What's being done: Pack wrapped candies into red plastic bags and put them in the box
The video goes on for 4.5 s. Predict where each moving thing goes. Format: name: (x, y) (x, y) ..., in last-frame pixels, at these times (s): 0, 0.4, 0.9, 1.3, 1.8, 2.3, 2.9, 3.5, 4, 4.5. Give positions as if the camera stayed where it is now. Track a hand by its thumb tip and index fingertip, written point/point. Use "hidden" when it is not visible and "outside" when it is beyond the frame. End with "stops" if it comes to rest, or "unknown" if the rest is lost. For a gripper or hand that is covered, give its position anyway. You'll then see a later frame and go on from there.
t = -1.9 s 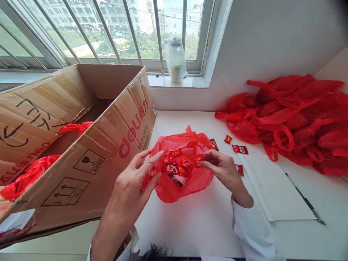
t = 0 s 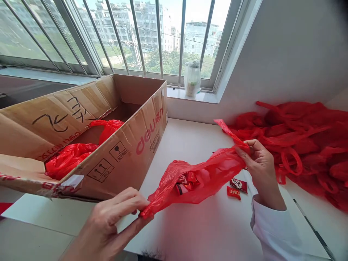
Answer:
red plastic bag of candies: (193, 181) (193, 172) (211, 186) (195, 181) (192, 176) (197, 169) (193, 175) (188, 168) (196, 184) (199, 185)
left hand: (148, 213)/(154, 214) (184, 178)/(174, 131) (195, 172)/(187, 132) (165, 147)/(154, 121) (163, 148)/(156, 123) (172, 155)/(159, 121) (162, 137)/(147, 118) (163, 135)/(152, 116) (215, 176)/(209, 171) (209, 151)/(208, 171)
right hand: (236, 149)/(240, 148) (227, 130)/(227, 125) (253, 184)/(251, 182) (226, 212)/(226, 213) (237, 163)/(231, 167) (234, 147)/(229, 145) (233, 185)/(235, 152) (219, 156)/(212, 157) (200, 160)/(195, 164) (216, 152)/(205, 147)

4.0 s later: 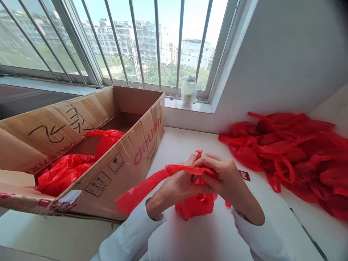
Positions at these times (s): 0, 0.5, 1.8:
left hand: (212, 187)/(206, 182) (206, 163)/(206, 183) (188, 174)/(192, 182)
right hand: (197, 171)/(193, 176) (212, 163)/(202, 158) (197, 172)/(188, 170)

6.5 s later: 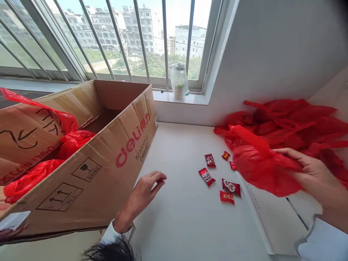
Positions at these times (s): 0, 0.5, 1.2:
red plastic bag of candies: (262, 171) (172, 170) (180, 165)
left hand: (164, 180)/(166, 183) (165, 163)/(167, 158) (170, 159)/(172, 161)

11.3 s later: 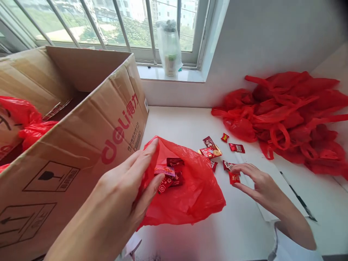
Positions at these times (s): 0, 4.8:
red plastic bag of candies: (179, 185) (206, 198)
left hand: (161, 174)/(163, 142) (218, 179)/(217, 194)
right hand: (237, 183)/(233, 175) (230, 192)/(216, 161)

